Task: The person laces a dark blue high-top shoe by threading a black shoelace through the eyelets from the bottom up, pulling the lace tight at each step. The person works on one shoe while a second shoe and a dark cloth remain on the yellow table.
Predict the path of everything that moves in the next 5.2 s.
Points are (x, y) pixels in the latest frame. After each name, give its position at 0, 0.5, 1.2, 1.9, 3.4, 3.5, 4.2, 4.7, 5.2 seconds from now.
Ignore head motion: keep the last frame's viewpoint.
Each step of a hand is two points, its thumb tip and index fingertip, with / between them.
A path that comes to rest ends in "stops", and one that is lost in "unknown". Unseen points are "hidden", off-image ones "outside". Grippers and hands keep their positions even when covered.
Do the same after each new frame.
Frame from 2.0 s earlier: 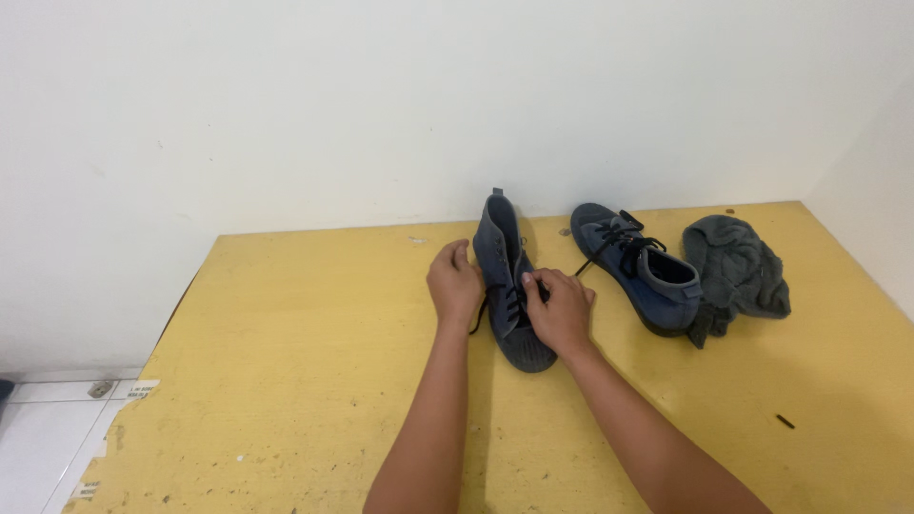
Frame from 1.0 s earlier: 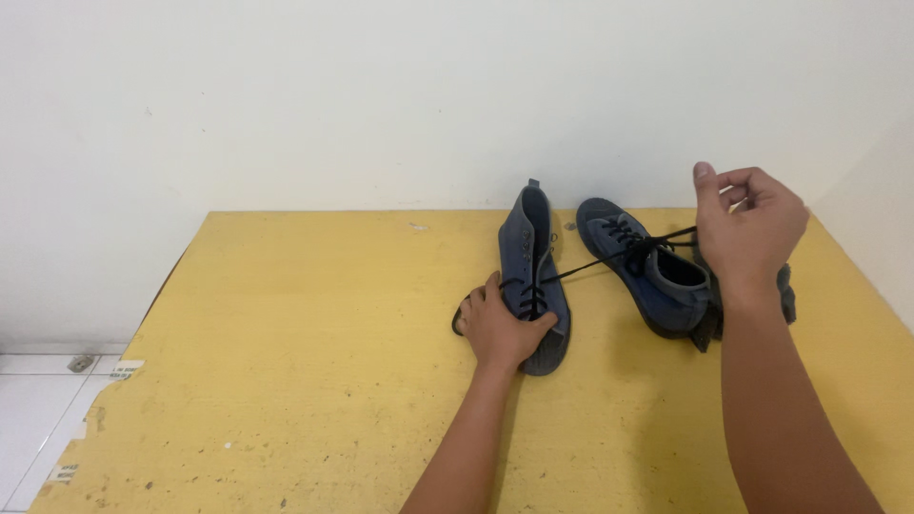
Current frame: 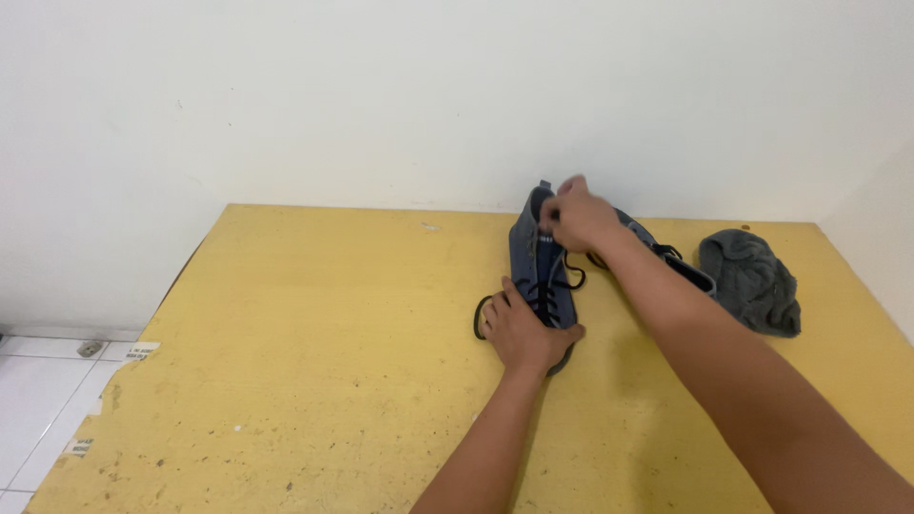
dark blue high-top shoe: (543, 278) (541, 277) (546, 283) (549, 291) (556, 286) (556, 286) (559, 288) (550, 283) (553, 283)
black shoelace: (546, 297) (546, 297) (546, 297) (550, 305) (568, 295) (568, 295) (568, 288) (575, 271) (572, 280)
left hand: (582, 333)/(501, 279) (581, 339)/(501, 280) (553, 297)/(508, 280) (516, 288)/(514, 289) (556, 278)/(553, 281) (555, 278)/(554, 281) (560, 291)/(544, 259) (578, 321)/(515, 268) (576, 319)/(518, 276)
right hand: (545, 235)/(549, 224) (542, 213)/(549, 216) (545, 203)/(557, 196) (569, 295)/(575, 290) (571, 280)/(566, 279) (570, 279)/(565, 279) (601, 267)/(600, 267) (847, 150)/(835, 144) (715, 160)/(745, 147)

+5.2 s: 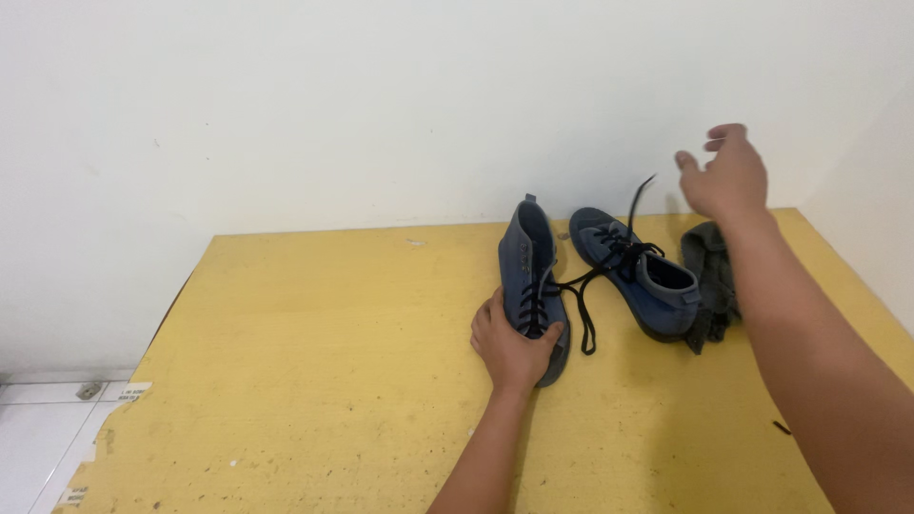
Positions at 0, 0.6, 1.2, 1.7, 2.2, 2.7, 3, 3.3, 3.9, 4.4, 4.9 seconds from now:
black shoelace: (553, 288) (548, 295) (546, 296) (544, 291) (528, 301) (525, 302) (522, 302) (523, 301) (523, 302) (521, 299) (517, 289)
left hand: (560, 328)/(499, 289) (561, 327)/(504, 294) (532, 289)/(511, 280) (525, 278)/(515, 286) (513, 281)/(509, 279) (511, 280)/(508, 278) (511, 280)/(507, 278) (511, 280)/(508, 279) (511, 276)/(508, 279) (504, 275)/(499, 277) (459, 277)/(456, 279)
right hand: (682, 159)/(711, 144) (574, 295)/(586, 285) (558, 290)/(554, 283) (555, 293)/(554, 284) (535, 289)/(536, 284) (527, 281)/(526, 274) stops

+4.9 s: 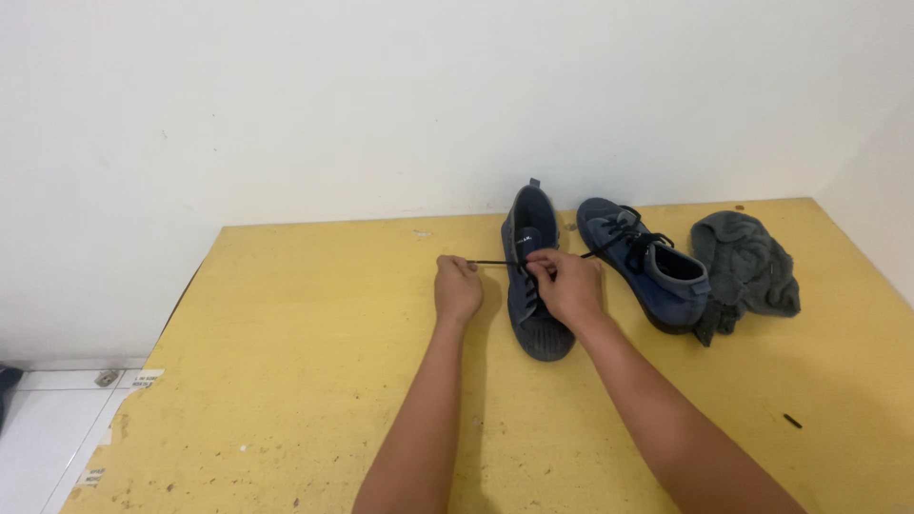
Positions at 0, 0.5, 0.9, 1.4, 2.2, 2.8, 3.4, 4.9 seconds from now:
black shoelace: (523, 271) (519, 268) (541, 279) (540, 271) (533, 274) (532, 273) (554, 278) (545, 264)
left hand: (464, 259)/(462, 262) (343, 278)/(329, 276) (507, 265)/(501, 259) (445, 266)/(446, 271) (393, 282)/(342, 293) (438, 254)/(437, 249) (545, 260)/(541, 264) (550, 266)/(540, 253)
right hand: (532, 264)/(532, 254) (571, 244)/(567, 239) (572, 264)/(567, 252) (599, 252)/(598, 257) (580, 252)/(578, 255) (563, 260)/(563, 251) (557, 255)/(558, 251) (565, 254)/(562, 254)

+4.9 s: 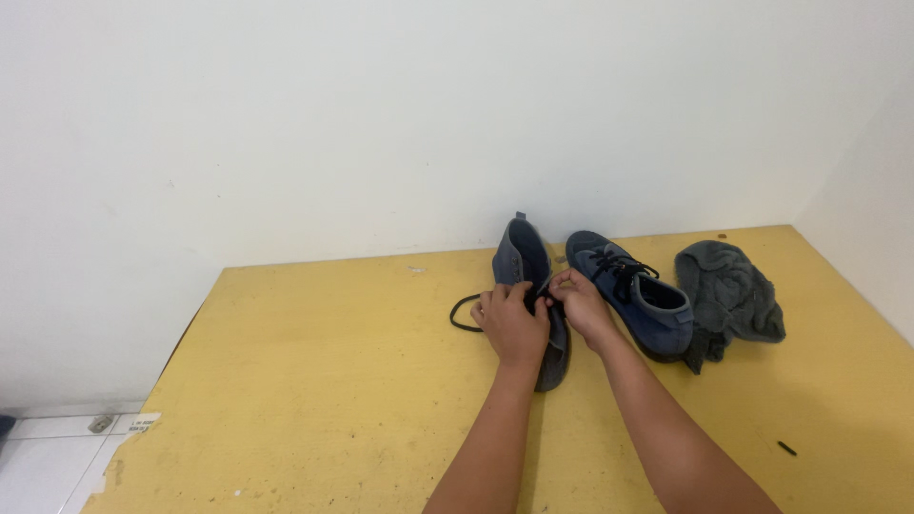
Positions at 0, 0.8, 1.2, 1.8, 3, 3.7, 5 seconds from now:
black shoelace: (536, 297) (551, 273) (545, 273) (551, 285) (547, 276) (532, 304) (527, 311)
left hand: (540, 299)/(530, 287) (543, 308)/(493, 270) (541, 309)/(500, 279) (542, 308)/(509, 286) (543, 306)/(506, 285) (515, 283)/(507, 278) (510, 280)/(511, 286)
right hand: (555, 287)/(553, 287) (742, 139)/(729, 134) (684, 137)/(675, 139) (606, 258)/(633, 247) (701, 115)/(696, 113) (539, 275)/(537, 268) (521, 280)/(519, 255)

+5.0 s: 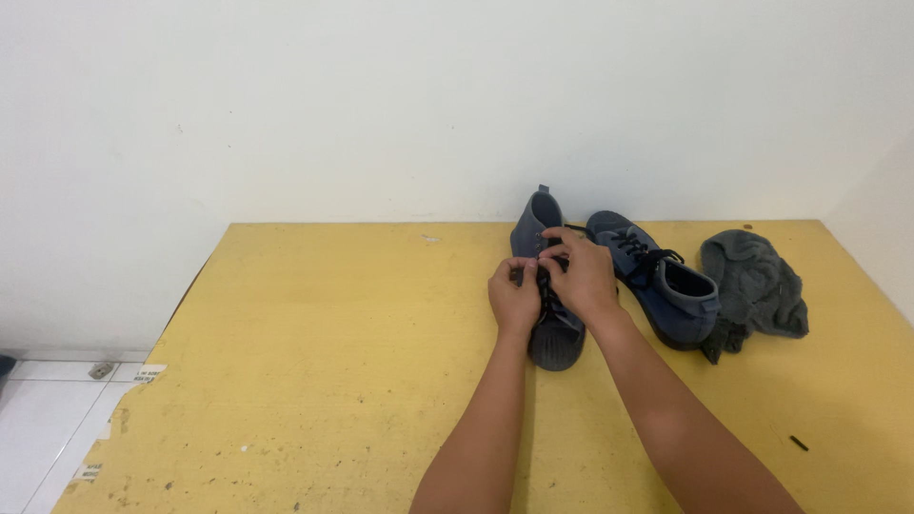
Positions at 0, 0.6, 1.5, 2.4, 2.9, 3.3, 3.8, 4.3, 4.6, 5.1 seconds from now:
black shoelace: (547, 293) (539, 275) (548, 287) (538, 279) (533, 280) (535, 285) (550, 293) (564, 284) (566, 283) (568, 267)
left hand: (531, 261)/(530, 267) (401, 265)/(396, 269) (518, 261)/(517, 264) (456, 273)/(442, 280) (418, 283)/(398, 280) (443, 274)/(443, 271) (534, 252)/(531, 255) (553, 257)/(549, 262) stops
right hand: (544, 261)/(545, 235) (583, 256)/(584, 246) (574, 267)/(574, 265) (577, 259)/(577, 253) (569, 253)/(565, 242) (556, 254)/(557, 252) (557, 259)/(556, 252) (560, 258)/(559, 250) (564, 257)/(562, 248) (569, 253)/(565, 251)

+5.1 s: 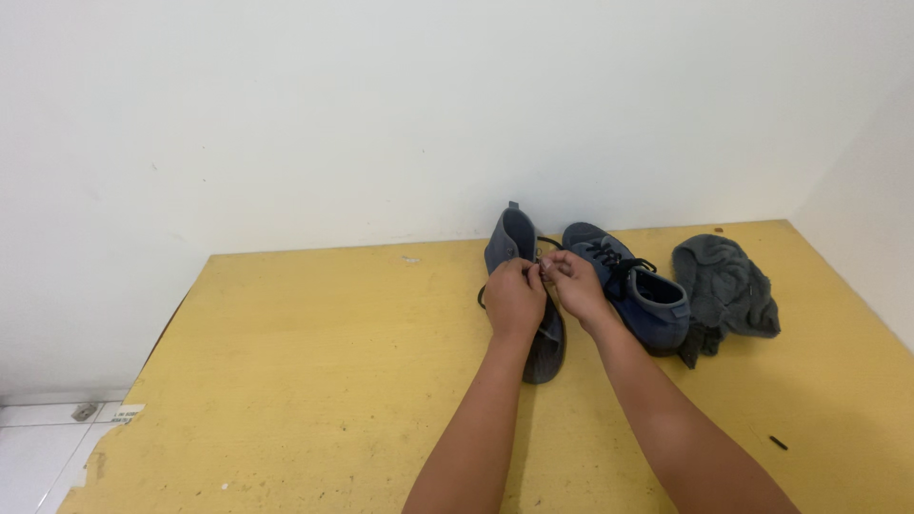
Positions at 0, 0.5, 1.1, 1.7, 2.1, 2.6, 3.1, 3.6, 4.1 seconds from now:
black shoelace: (544, 277) (543, 255) (534, 261) (527, 266) (526, 266) (525, 277) (519, 295) stops
left hand: (534, 268)/(528, 269) (541, 289)/(515, 252) (535, 290)/(515, 251) (533, 291)/(513, 253) (524, 278)/(497, 258) (501, 259)/(499, 256) (508, 257)/(507, 258) stops
right hand: (547, 261)/(543, 260) (664, 176)/(664, 173) (598, 197)/(624, 180) (544, 254)/(544, 252) (559, 262)/(575, 264) (551, 227)/(561, 230) (522, 257)/(530, 253) stops

